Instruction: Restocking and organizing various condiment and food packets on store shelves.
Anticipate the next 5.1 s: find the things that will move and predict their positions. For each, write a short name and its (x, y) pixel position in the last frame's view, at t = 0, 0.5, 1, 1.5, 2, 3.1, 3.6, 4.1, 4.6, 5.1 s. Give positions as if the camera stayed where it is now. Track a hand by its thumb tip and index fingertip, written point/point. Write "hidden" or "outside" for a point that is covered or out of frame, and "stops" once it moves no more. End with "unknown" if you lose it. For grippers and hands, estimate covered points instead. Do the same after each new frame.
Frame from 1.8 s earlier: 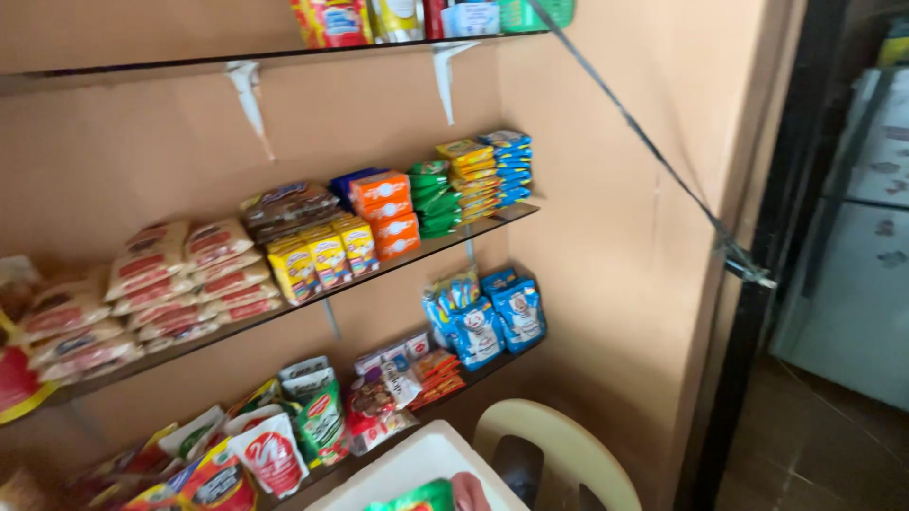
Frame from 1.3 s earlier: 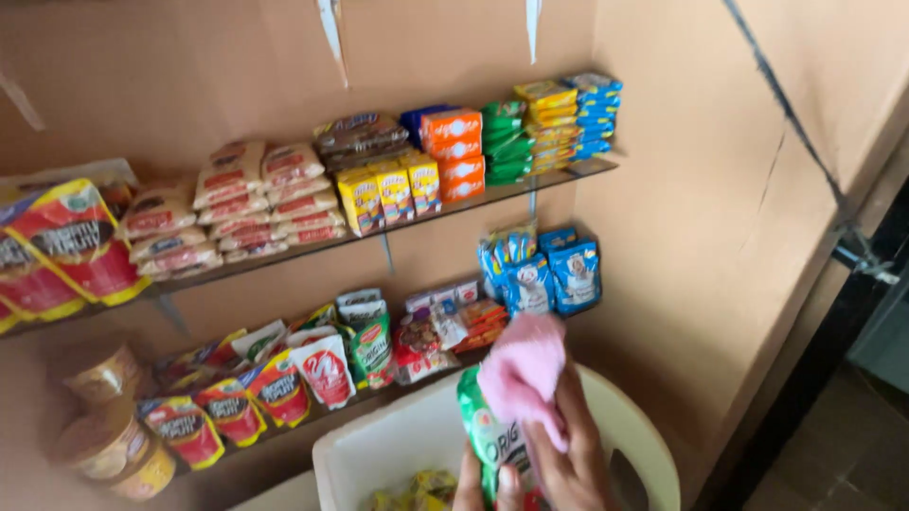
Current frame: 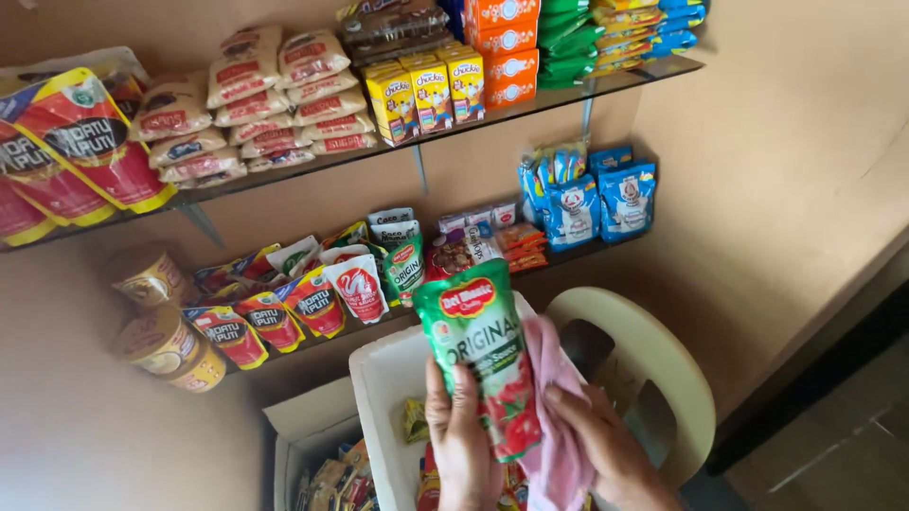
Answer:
green Del Monte tomato sauce pouch: (483, 361) (486, 367) (511, 365) (508, 374) (509, 384) (529, 415) (498, 380) (541, 219) outside outside
pink cloth: (557, 419) (542, 457) (542, 457) (542, 457) (542, 457) (542, 457) hidden hidden hidden hidden
left hand: (458, 368)/(461, 340) (458, 375)/(463, 348) (549, 422)/(461, 331) (515, 434)/(495, 358) (499, 441)/(470, 361) (520, 443)/(475, 380) (485, 402)/(467, 367) (508, 277)/(463, 212) outside outside
right hand: (558, 388)/(534, 380) (535, 430)/(544, 356) (539, 424)/(534, 362) (555, 427)/(527, 372) (558, 425)/(531, 378) (554, 422)/(552, 361) unknown

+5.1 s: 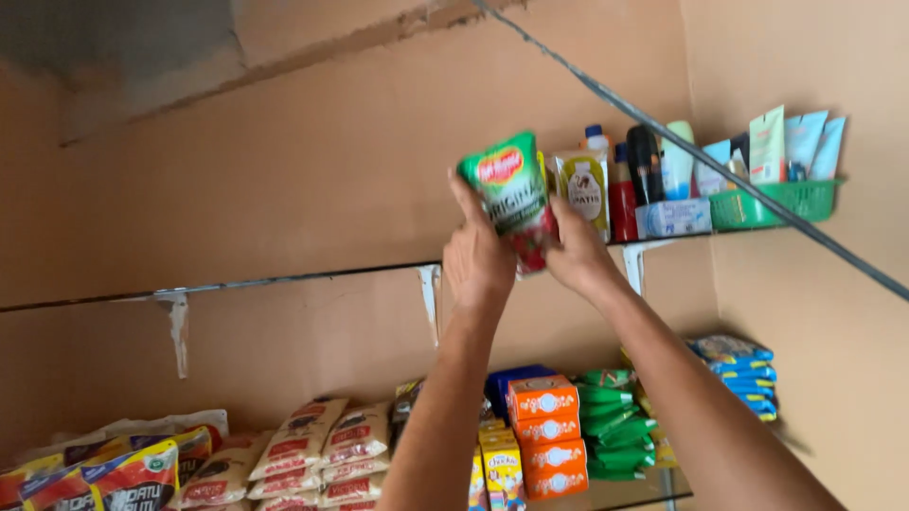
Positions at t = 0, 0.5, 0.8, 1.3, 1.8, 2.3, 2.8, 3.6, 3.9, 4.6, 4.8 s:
green Del Monte tomato sauce pouch: (513, 203) (526, 196) (532, 195) (530, 195) (527, 191) (525, 191) (523, 186) (449, 180) (450, 213) (457, 212) (460, 213)
left hand: (499, 235)/(442, 170) (509, 240)/(485, 199) (525, 245)/(518, 219) (537, 269)/(526, 229) (524, 282)/(531, 233) (523, 292)/(526, 229) (521, 303)/(521, 228) (451, 224)/(447, 223) (453, 253)/(447, 250) (460, 270)/(456, 265) (459, 268)/(458, 263)
right hand: (539, 230)/(542, 194) (548, 226)/(575, 174) (549, 227)/(576, 174) (545, 225)/(560, 177) (542, 230)/(555, 183) (543, 229)/(545, 192) (539, 229)/(545, 187) (473, 221)/(469, 174) (477, 242)/(465, 202) (471, 258)/(465, 251) (473, 259)/(465, 251)

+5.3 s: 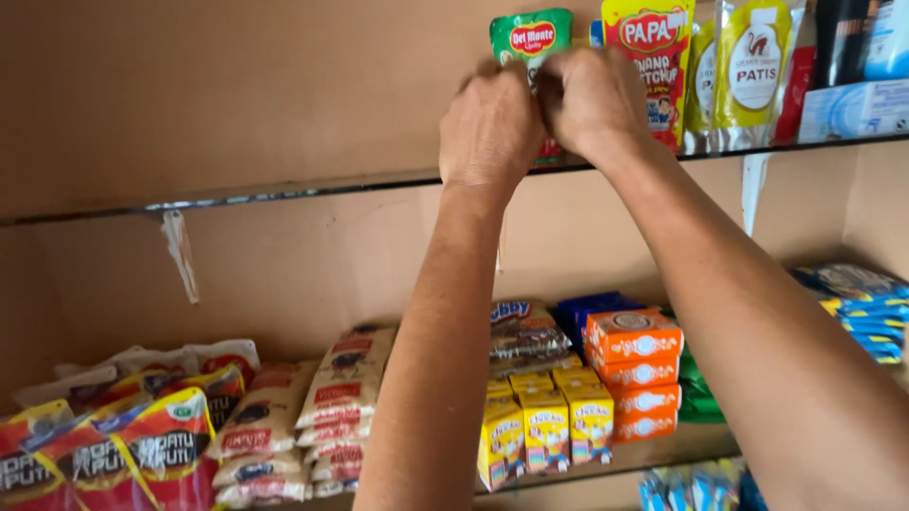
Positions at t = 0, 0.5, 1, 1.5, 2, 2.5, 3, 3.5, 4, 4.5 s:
left hand: (530, 97)/(517, 90) (564, 324)/(554, 314) outside outside outside outside outside outside outside outside

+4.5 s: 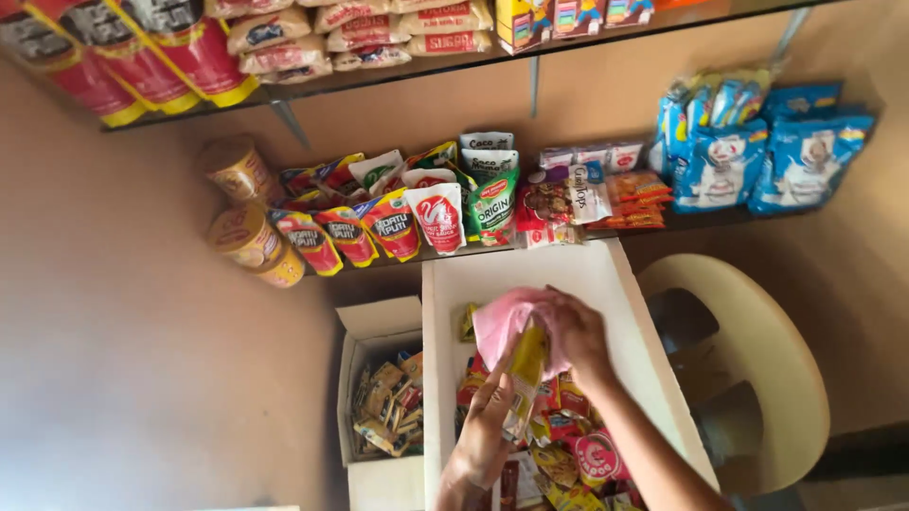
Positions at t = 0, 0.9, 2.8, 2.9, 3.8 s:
yellow and silver patis pouch: (524, 375) (520, 391) (546, 221) (583, 146) outside
right hand: (546, 319)/(532, 304) (566, 303)/(571, 300) (594, 227)/(601, 191) (624, 165)/(635, 112) outside

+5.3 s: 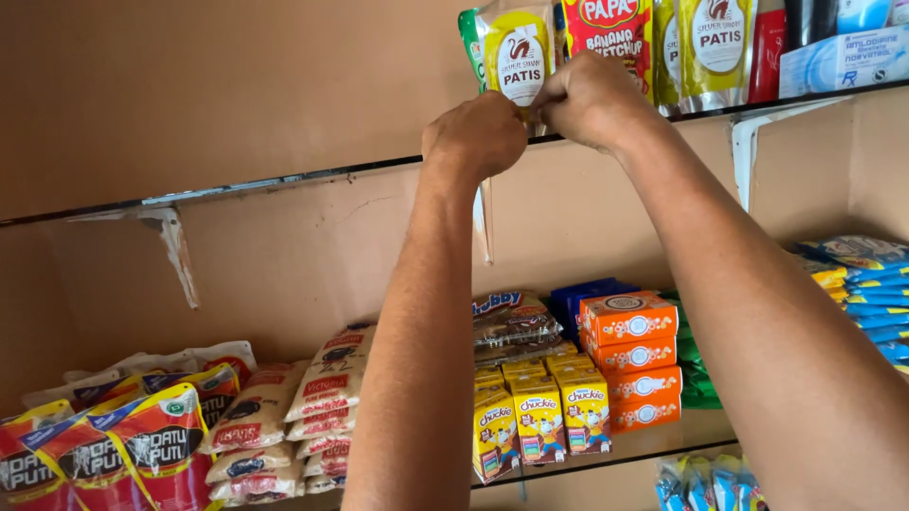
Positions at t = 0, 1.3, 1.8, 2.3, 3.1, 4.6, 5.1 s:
left hand: (514, 124)/(513, 128) (509, 123)/(496, 129) (520, 117)/(517, 107) (537, 403)/(532, 373) outside outside outside
right hand: (542, 119)/(538, 108) (530, 124)/(544, 109) (540, 99)/(539, 99) (579, 362)/(563, 359) outside outside outside

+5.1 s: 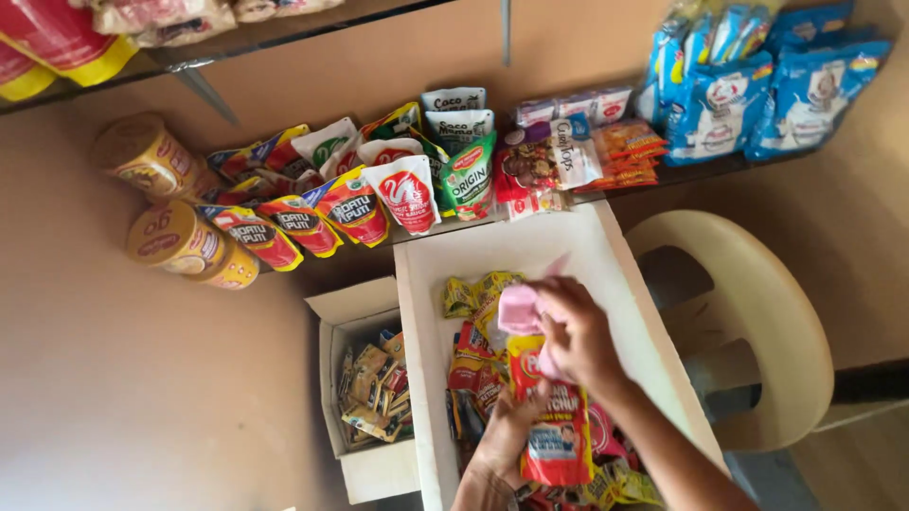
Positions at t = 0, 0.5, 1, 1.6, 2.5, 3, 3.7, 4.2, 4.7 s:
pink cloth: (531, 321) (625, 298) (530, 315) (573, 352) (556, 333) (595, 410) hidden hidden hidden
red and yellow Papa banana ketchup pouch: (551, 412) (530, 411) (534, 389) (531, 358) (488, 343) (526, 291) hidden hidden hidden
left hand: (513, 377)/(552, 372) (497, 363)/(548, 365) (487, 355)/(531, 345) (489, 352)/(516, 338) (443, 345)/(451, 342) (484, 311)/(485, 290) unknown
right hand: (547, 317)/(528, 285) (656, 282)/(635, 262) (536, 322)/(532, 285) (569, 338)/(566, 320) (554, 336)/(558, 307) (547, 341)/(542, 293) outside unknown

